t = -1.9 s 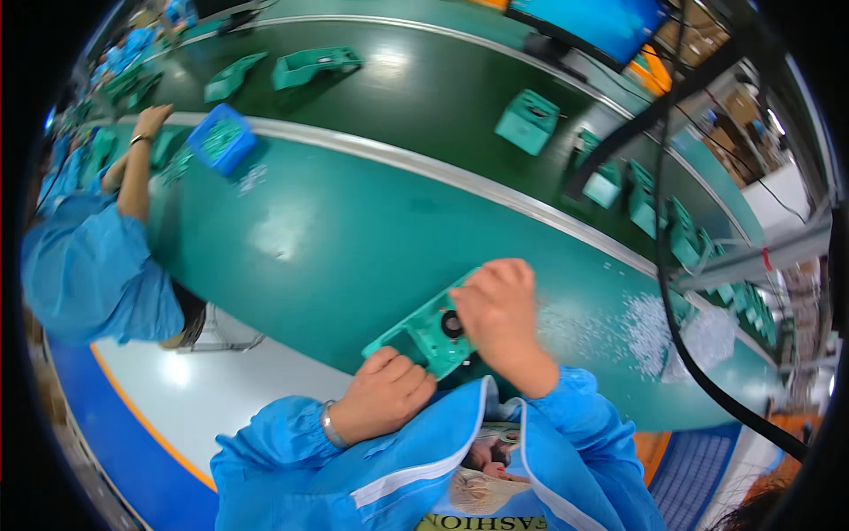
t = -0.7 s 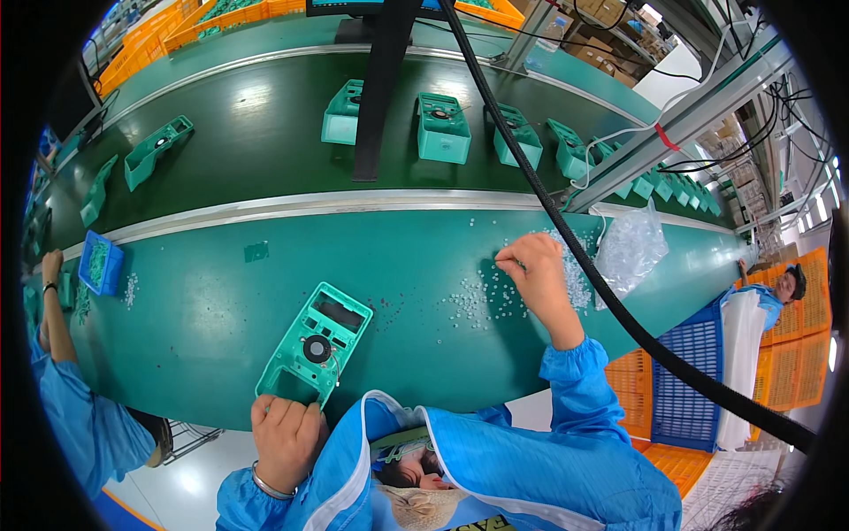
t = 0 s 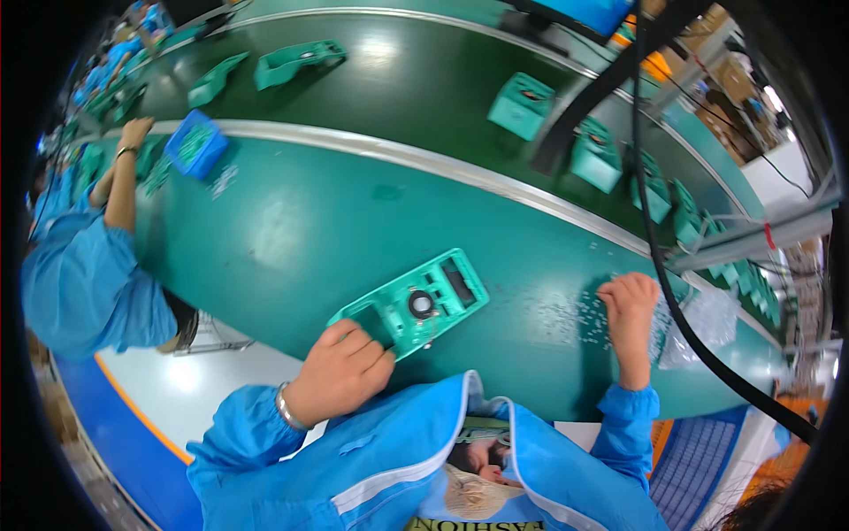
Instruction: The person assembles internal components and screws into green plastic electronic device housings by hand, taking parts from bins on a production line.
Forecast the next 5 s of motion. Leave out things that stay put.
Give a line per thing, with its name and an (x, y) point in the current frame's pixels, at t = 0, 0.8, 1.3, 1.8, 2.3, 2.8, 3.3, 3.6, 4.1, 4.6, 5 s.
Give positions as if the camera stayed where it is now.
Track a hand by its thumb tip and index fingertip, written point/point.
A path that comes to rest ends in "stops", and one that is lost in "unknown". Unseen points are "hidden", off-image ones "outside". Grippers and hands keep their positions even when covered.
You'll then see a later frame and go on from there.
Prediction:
green plastic housing: (411, 308) (400, 312) (400, 313) (398, 313) (398, 227) (502, 94) (504, 111) stops
green plastic housing: (300, 62) (300, 62) (300, 62) (300, 62) (300, 62) (300, 62) (318, 60) (309, 74) (372, 239) (427, 327) (417, 334)
left hand: (378, 366)/(382, 355) (380, 372)/(384, 361) (381, 371)/(385, 360) (382, 369)/(383, 359) (376, 287)/(373, 282) (445, 97)/(442, 74) (291, 87)/(292, 71) (287, 99)/(285, 86) (332, 298)/(341, 275) (399, 394)/(421, 366) (410, 388)/(431, 367)
right hand: (602, 295)/(605, 293) (435, 337)/(432, 331) (439, 332)/(433, 330) (432, 332)/(433, 329) (494, 338)/(491, 321) (606, 340)/(610, 338) (599, 301)/(604, 300) (593, 299)/(596, 296) (597, 298)/(598, 298) (508, 306)/(511, 304) (448, 294)/(450, 294)

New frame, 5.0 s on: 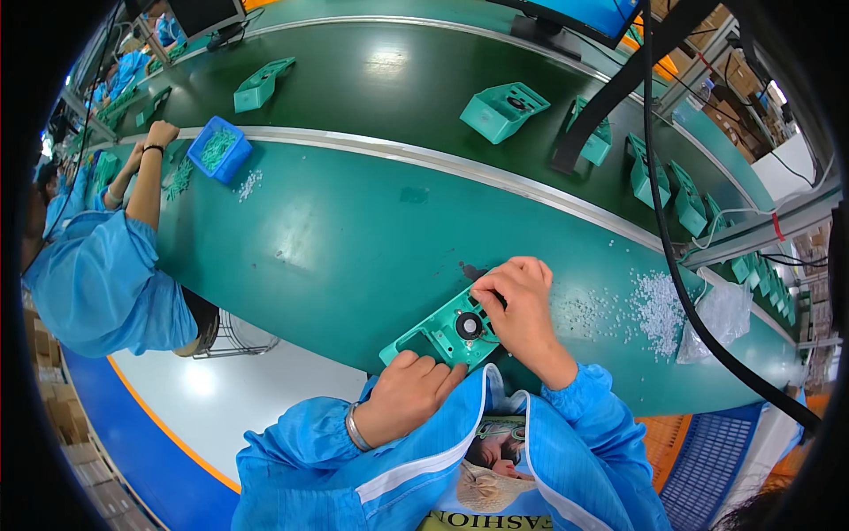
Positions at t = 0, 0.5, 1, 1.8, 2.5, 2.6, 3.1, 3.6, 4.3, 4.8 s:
green plastic housing: (448, 332) (450, 334) (454, 322) (464, 321) (463, 320) (460, 320) (443, 313) (438, 314) (438, 307) (456, 94)
left hand: (440, 385)/(460, 364) (445, 386)/(464, 366) (432, 384)/(453, 357) (428, 384)/(448, 361) (431, 382)/(451, 361) (429, 377)/(447, 358) (429, 366)/(443, 353) (429, 368)/(443, 353) (427, 357)/(439, 345) (454, 125)/(449, 121)
right hand: (477, 293)/(479, 293) (479, 295)/(481, 294) (468, 321)/(468, 299) (598, 286)/(604, 284) (606, 290)/(609, 289) (601, 289)/(605, 288) (477, 328)/(477, 323) (475, 341)/(474, 338) (468, 331)/(469, 324) (559, 358)/(565, 345)

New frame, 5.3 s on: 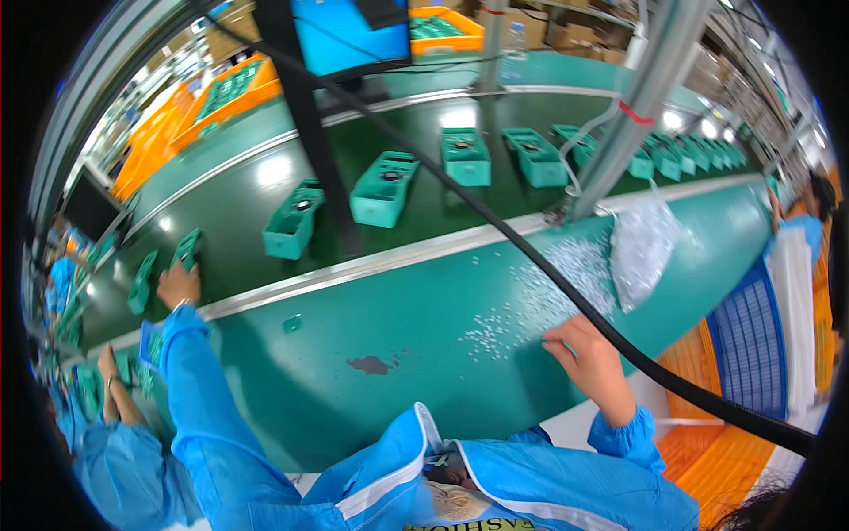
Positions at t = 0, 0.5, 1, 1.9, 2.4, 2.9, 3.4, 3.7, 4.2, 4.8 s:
green plastic housing: (187, 251) (227, 278) (353, 382) (376, 405) (378, 405) (373, 398) (374, 394) (373, 394) (371, 395) (382, 395)
left hand: (193, 267)/(177, 261) (230, 313)/(222, 313) (354, 446)/(346, 442) (395, 462)/(392, 459) (398, 466)/(395, 459) (380, 461)/(376, 450) (372, 456)/(363, 455) (376, 459)/(364, 458) (370, 464)/(368, 454) (378, 467)/(378, 455)
right hand: (549, 348)/(551, 343) (522, 302)/(524, 299) (516, 300)/(517, 297) (384, 374)/(386, 370) (387, 373)/(386, 372) (378, 392)/(373, 377) (599, 344)/(602, 342) (591, 356)/(595, 355) (597, 358)/(599, 355) (600, 359)/(598, 355)

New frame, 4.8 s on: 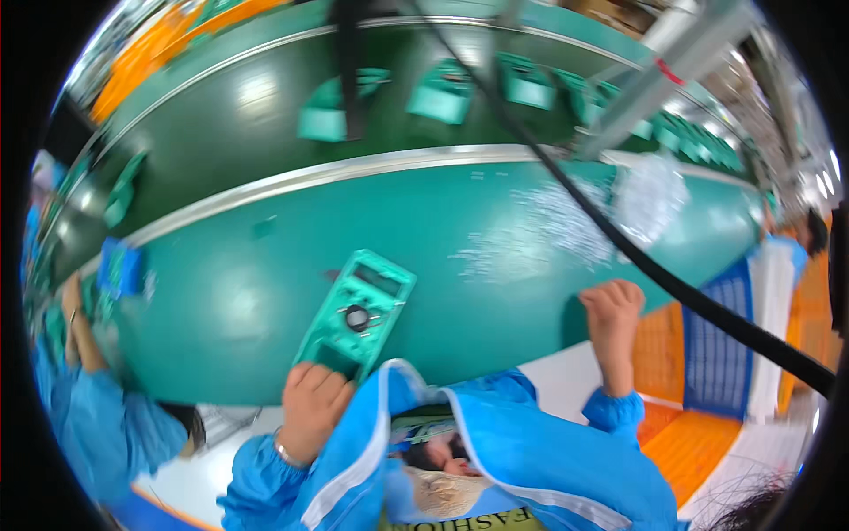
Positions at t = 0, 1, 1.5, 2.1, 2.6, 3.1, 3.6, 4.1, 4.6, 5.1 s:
green plastic housing: (354, 319) (330, 341) (327, 343) (266, 275) (265, 112) (304, 112) stops
green plastic housing: (125, 189) (125, 189) (125, 189) (125, 189) (125, 189) (136, 172) (189, 186) (323, 296) stops
left hand: (348, 403)/(347, 389) (345, 404)/(339, 393) (346, 401)/(338, 395) (292, 343)/(279, 346) (302, 128)/(291, 118) (139, 203)/(133, 203) (175, 227)/(166, 214) (303, 363)/(298, 348) stops
right hand: (586, 302)/(586, 297) (387, 350)/(378, 348) (382, 347)/(375, 343) (406, 337)/(393, 319) (500, 323)/(498, 313) (584, 312)/(588, 306) (598, 321)/(601, 320) (580, 321)/(583, 322) (580, 323)/(584, 323) (588, 322)/(590, 321)

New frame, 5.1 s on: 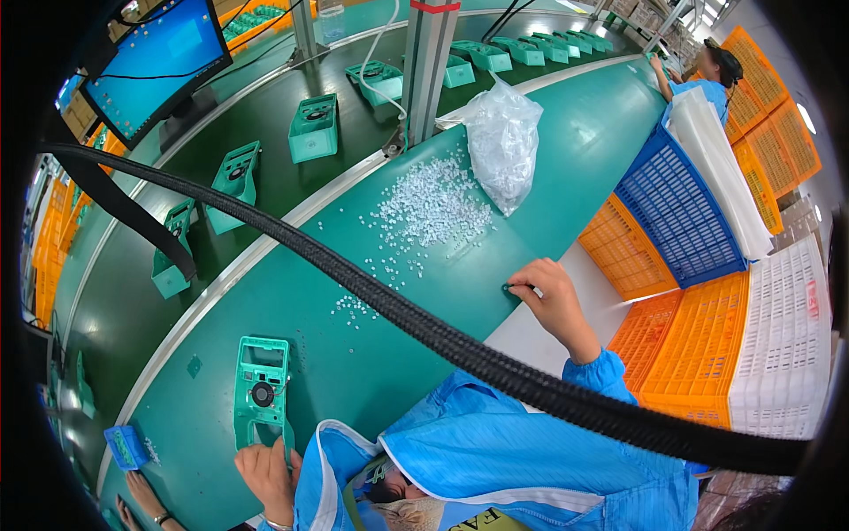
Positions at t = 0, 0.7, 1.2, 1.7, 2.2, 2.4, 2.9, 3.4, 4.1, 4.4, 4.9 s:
green plastic housing: (263, 394) (281, 409) (279, 429) (282, 428) (285, 419) (282, 432) (257, 421) (252, 397) (250, 399) (251, 410) (245, 420)
left hand: (290, 453)/(278, 441) (326, 463)/(317, 444) (336, 460)/(332, 446) (353, 439)/(342, 427) (351, 427)/(342, 423) (346, 429)/(337, 420) (301, 442)/(293, 446) (287, 435)/(282, 440) (295, 432)/(287, 436) stops
right hand: (511, 288)/(512, 286) (420, 322)/(412, 318) (289, 377)/(285, 373) (290, 368)/(289, 365) (314, 372)/(293, 364) (313, 384)/(288, 368) (388, 271)/(373, 255) (372, 273)/(369, 269) (371, 275)/(368, 274) (305, 373)/(297, 371) (292, 399)/(286, 397)

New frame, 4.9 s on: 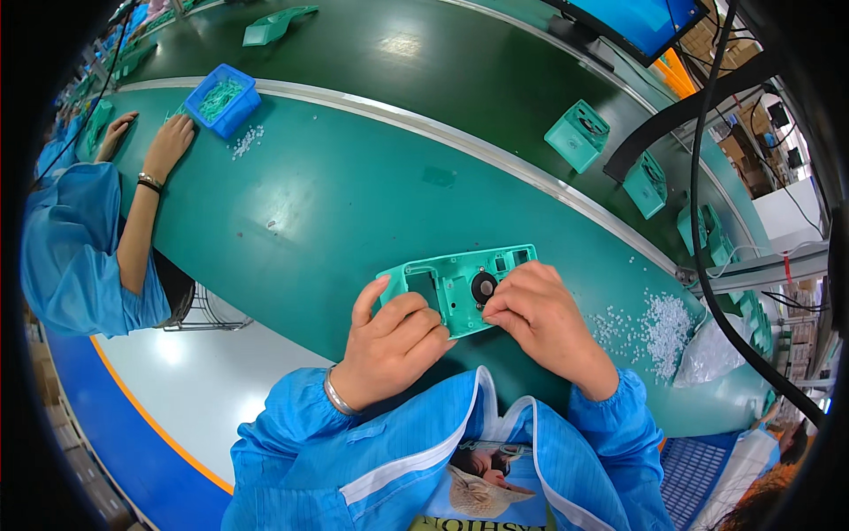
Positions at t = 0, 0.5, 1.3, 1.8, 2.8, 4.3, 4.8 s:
green plastic housing: (459, 289) (455, 291) (483, 231) (541, 85) (570, 111) stops
green plastic housing: (279, 24) (279, 24) (279, 24) (279, 24) (280, 25) (486, 292) (488, 315)
left hand: (444, 336)/(436, 336) (444, 338)/(437, 338) (415, 272)/(411, 269) (500, 106)/(494, 97) (285, 43)/(276, 34) (427, 367)/(444, 354) (444, 383)/(454, 375)
right hand: (489, 321)/(492, 315) (487, 316)/(486, 311) (512, 363)/(514, 346) (497, 354)/(495, 347) (514, 353)/(511, 333) (610, 331)/(614, 327) (544, 316)/(548, 310)

